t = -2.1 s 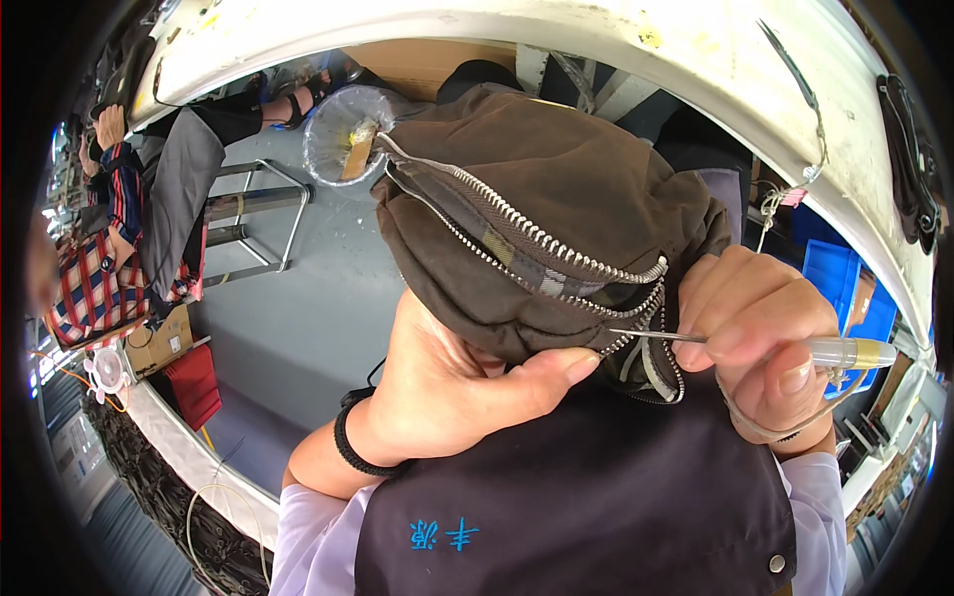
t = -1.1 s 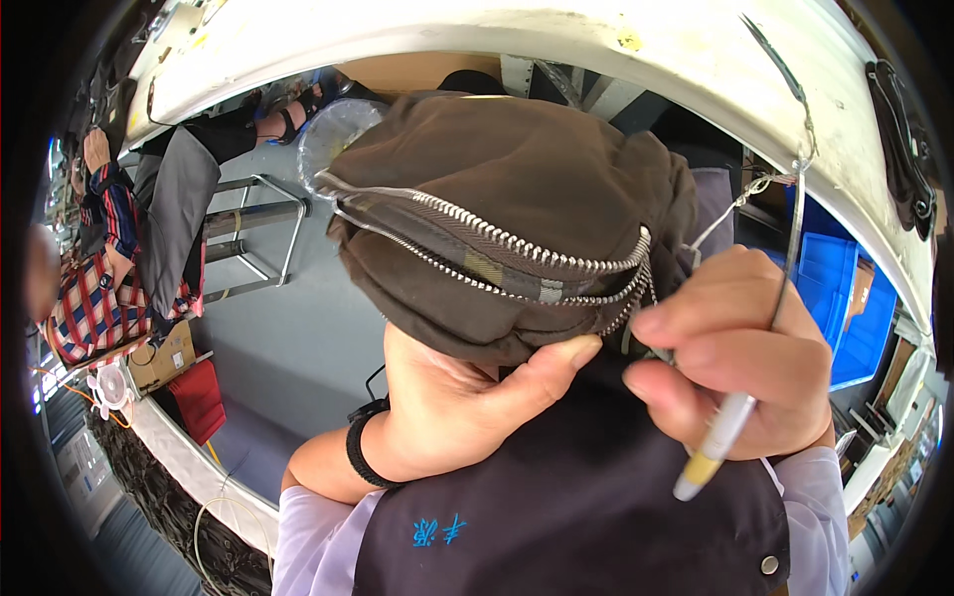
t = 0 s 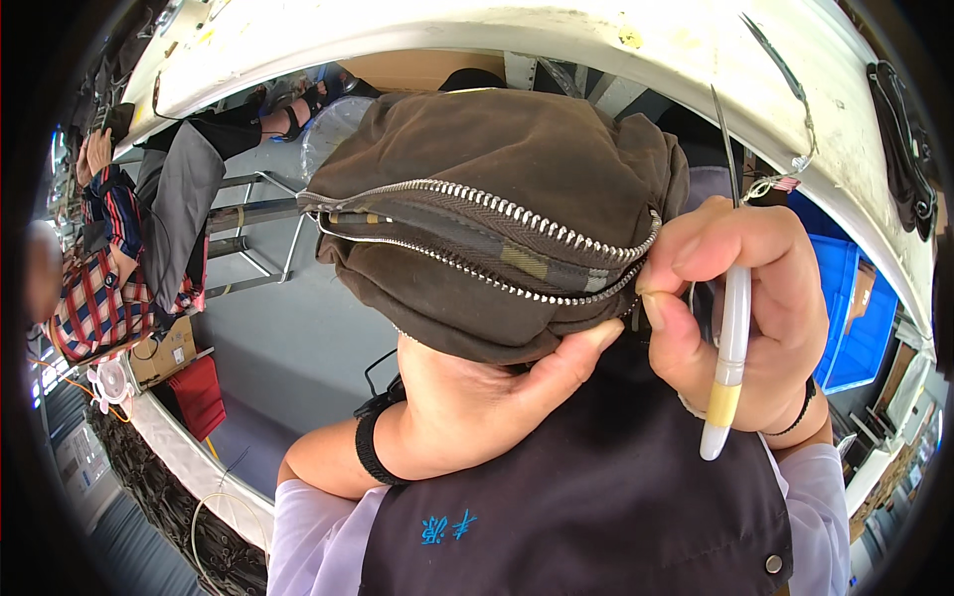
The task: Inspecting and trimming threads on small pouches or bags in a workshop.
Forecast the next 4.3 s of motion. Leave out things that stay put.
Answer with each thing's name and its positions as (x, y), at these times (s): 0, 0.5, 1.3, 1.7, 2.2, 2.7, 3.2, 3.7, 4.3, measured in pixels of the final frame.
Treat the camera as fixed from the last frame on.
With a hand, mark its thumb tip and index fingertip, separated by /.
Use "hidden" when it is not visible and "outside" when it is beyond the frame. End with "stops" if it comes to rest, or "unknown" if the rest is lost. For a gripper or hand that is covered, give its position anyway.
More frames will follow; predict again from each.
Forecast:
dark brown zippered pouch: (495, 221) (479, 218) (526, 218) (523, 204) (535, 207) (500, 197) (499, 213) (442, 200) (390, 170)
awl with translucent white handle: (738, 276) (714, 316) (762, 247) (863, 128) (850, 114) (833, 97) stops
left hand: (595, 339)/(581, 251) (592, 325)/(581, 274) (597, 324)/(592, 263) (578, 315)/(570, 205) (570, 308)/(571, 226) (575, 311)/(584, 263) (456, 270)/(505, 180) (556, 366)/(565, 283) (241, 199)/(328, 111)
right hand: (648, 306)/(685, 260) (630, 304)/(658, 283) (708, 299)/(731, 221) (851, 114)/(853, 91) (804, 84)/(788, 67) (600, 290)/(626, 258) (633, 276)/(664, 264) (557, 365)/(590, 248) (613, 311)/(623, 320)

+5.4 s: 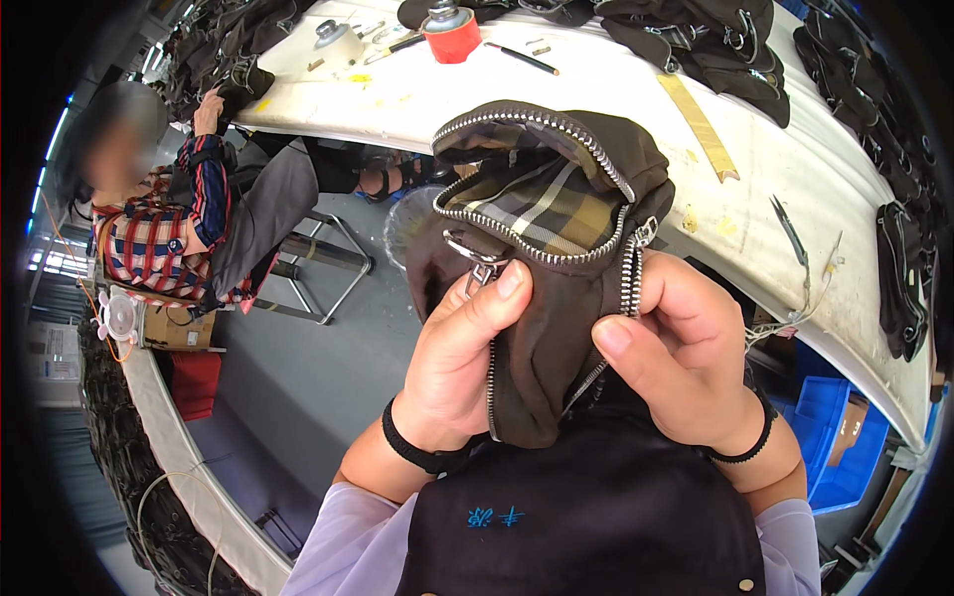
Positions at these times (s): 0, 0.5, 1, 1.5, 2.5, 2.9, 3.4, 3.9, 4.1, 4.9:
dark brown zippered pouch: (540, 261) (544, 291) (561, 294) (579, 319) (537, 320) (549, 327) (562, 316) (555, 322) stops
left hand: (514, 256)/(566, 231) (461, 289)/(510, 217) (580, 340)/(569, 262) (548, 375)/(593, 295) (348, 356)/(436, 290) (535, 374)/(553, 327) (590, 355)/(583, 313) (590, 357)/(589, 322) (600, 363)/(605, 346) (593, 351)/(599, 349)
right hand: (587, 334)/(635, 342) (629, 346)/(648, 356) (619, 374)/(651, 326) (645, 357)/(664, 372) (646, 397)/(672, 393) (617, 389)/(629, 391) (600, 405)/(607, 394) (624, 398)/(633, 370) (624, 385)/(636, 377) (632, 369)/(637, 363)

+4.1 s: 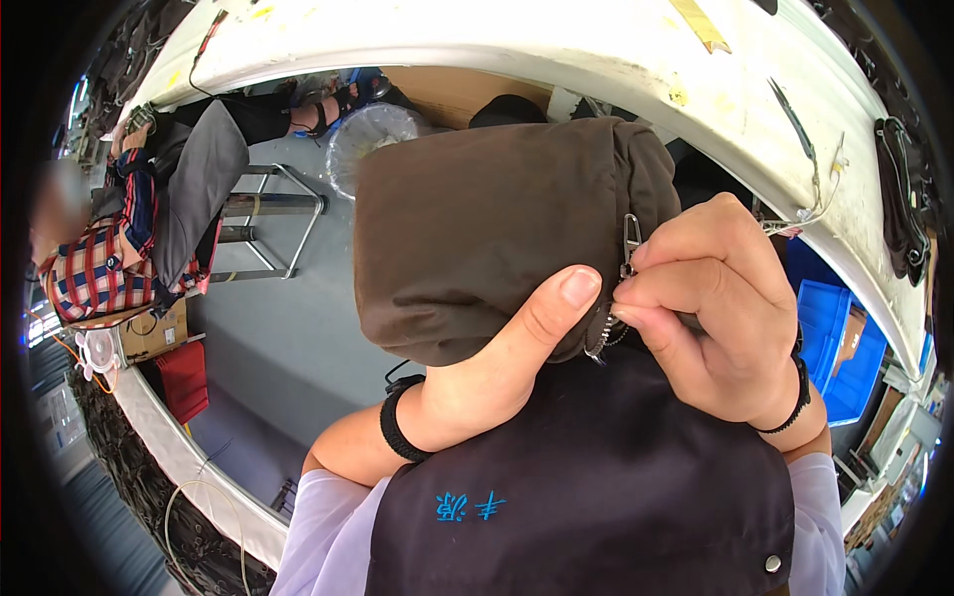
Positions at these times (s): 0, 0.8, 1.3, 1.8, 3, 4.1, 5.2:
dark brown zippered pouch: (507, 238) (517, 234) (548, 245) (564, 248) (562, 266) (550, 265) (569, 259)
dark metal thread snips: (796, 121) (796, 121) (796, 121) (796, 112) (658, 332) (642, 329) (766, 112)
left hand: (586, 279)/(589, 252) (572, 260)/(579, 256) (550, 256)/(563, 232) (581, 262)/(577, 229) (608, 284)/(620, 290) (570, 278)/(615, 319) (530, 260)/(566, 244)
right hand: (623, 307)/(640, 296) (633, 284)/(638, 274) (729, 194)/(725, 162) (795, 141)/(783, 124) (642, 376)/(671, 290) (623, 359)/(647, 311) (769, 122)/(775, 113)

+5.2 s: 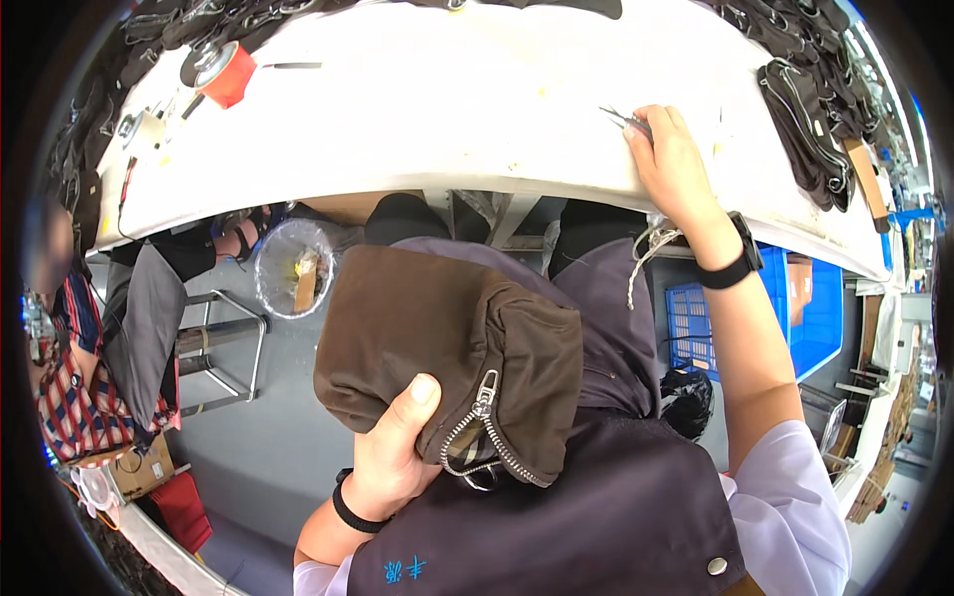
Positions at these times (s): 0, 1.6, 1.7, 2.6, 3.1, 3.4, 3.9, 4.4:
dark brown zippered pouch: (447, 355) (421, 357) (421, 358) (423, 356) (415, 355) (411, 354) (420, 350) (410, 357)
awl with translucent white handle: (718, 137) (551, 438) (551, 438) (549, 447) (533, 423) (520, 409) (526, 394) (516, 416)
dark metal thread snips: (632, 122) (611, 136) stops
left hand: (407, 370)/(448, 338) (432, 370)/(464, 340) (432, 368)/(464, 338) (437, 372)/(463, 346) (408, 356)/(494, 363) (400, 356)/(501, 382) (418, 349)/(482, 355) (453, 368)/(473, 359)
right hand: (635, 133)/(640, 121) (613, 441)/(528, 445) (611, 442)/(528, 447) (609, 462)/(524, 450) (601, 417)/(498, 432) (589, 382)/(494, 417) (615, 399)/(530, 391) (493, 419)/(480, 411)

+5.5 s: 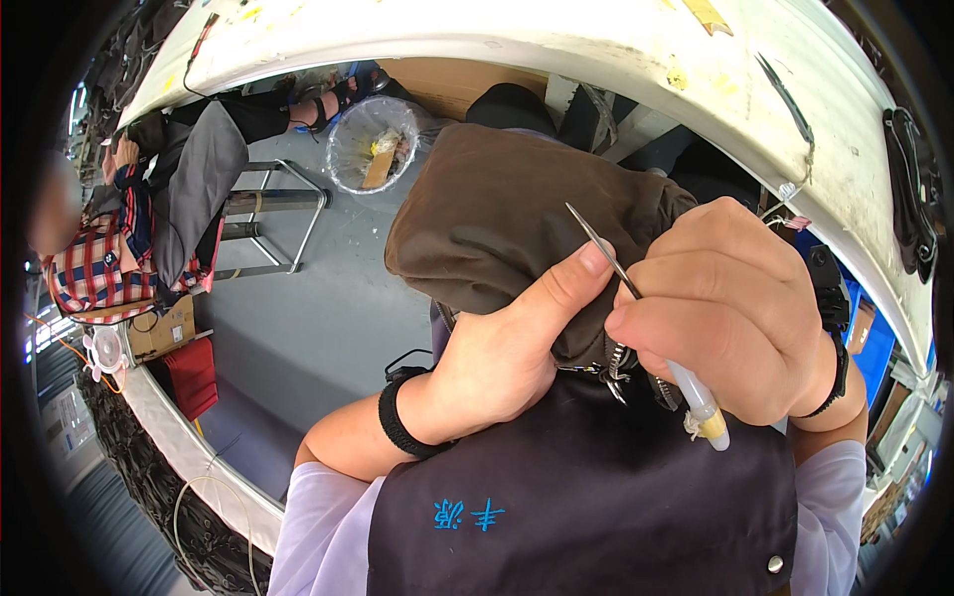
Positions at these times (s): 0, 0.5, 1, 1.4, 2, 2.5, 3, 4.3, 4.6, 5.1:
dark brown zippered pouch: (537, 241) (531, 243) (536, 240) (534, 239) (542, 237) (545, 238) (565, 213) (543, 231) (551, 225) (552, 232)
awl with translucent white handle: (656, 331) (679, 313) (686, 233) (649, 264) (654, 300) (653, 315) hidden (654, 295) (648, 299) (644, 304)
left hand: (586, 260)/(606, 256) (586, 252)/(609, 238) (555, 226)/(617, 226) (554, 230)/(619, 239) (566, 279)/(614, 305) (532, 329)/(564, 297) (570, 319)/(561, 303) (540, 321)/(541, 310) (557, 307)/(549, 287) (557, 344)/(548, 254)
right hand: (620, 334)/(625, 306) (653, 301)/(638, 298) (635, 333)/(642, 202) (597, 323)/(598, 250) (590, 329)/(618, 275) (583, 342)/(620, 291) unknown

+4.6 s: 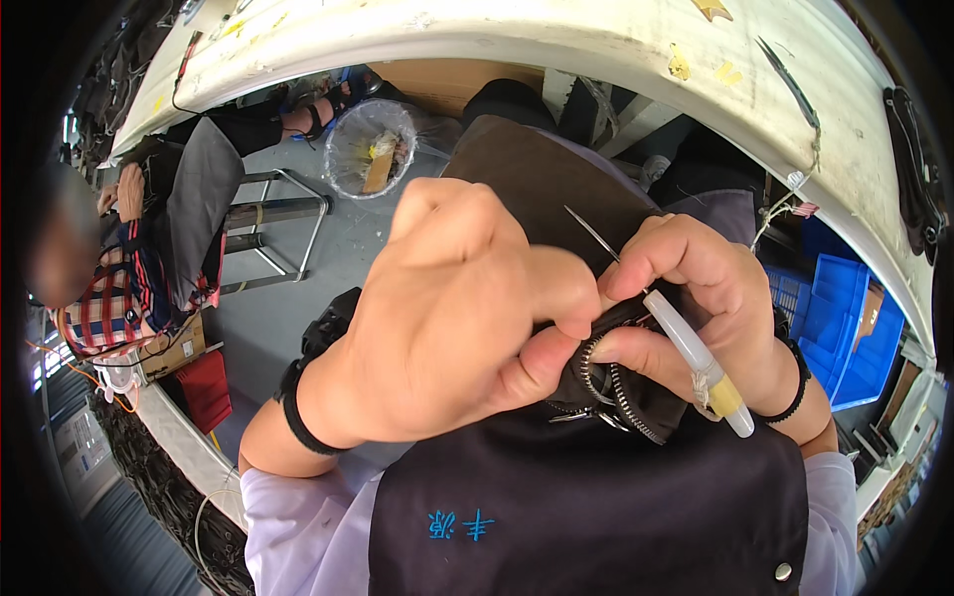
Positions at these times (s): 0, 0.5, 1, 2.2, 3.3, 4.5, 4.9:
dark brown zippered pouch: (559, 238) (560, 246) (547, 254) (532, 225) (510, 189) (524, 169) (531, 181)
awl with translucent white handle: (662, 311) (658, 317) (652, 328) (640, 313) (641, 199) outside outside
left hand: (569, 323)/(560, 308) (570, 364)/(558, 274) (538, 377)/(550, 341) (570, 352)/(544, 335) (530, 357)/(522, 256) (486, 197)/(517, 177) (481, 200)/(521, 170)
right hand: (595, 355)/(620, 293) (594, 356)/(618, 294) (592, 366)/(611, 308) (579, 374)/(606, 286) (561, 235)/(603, 170) (710, 7)/outside (816, 98)/(814, 79)

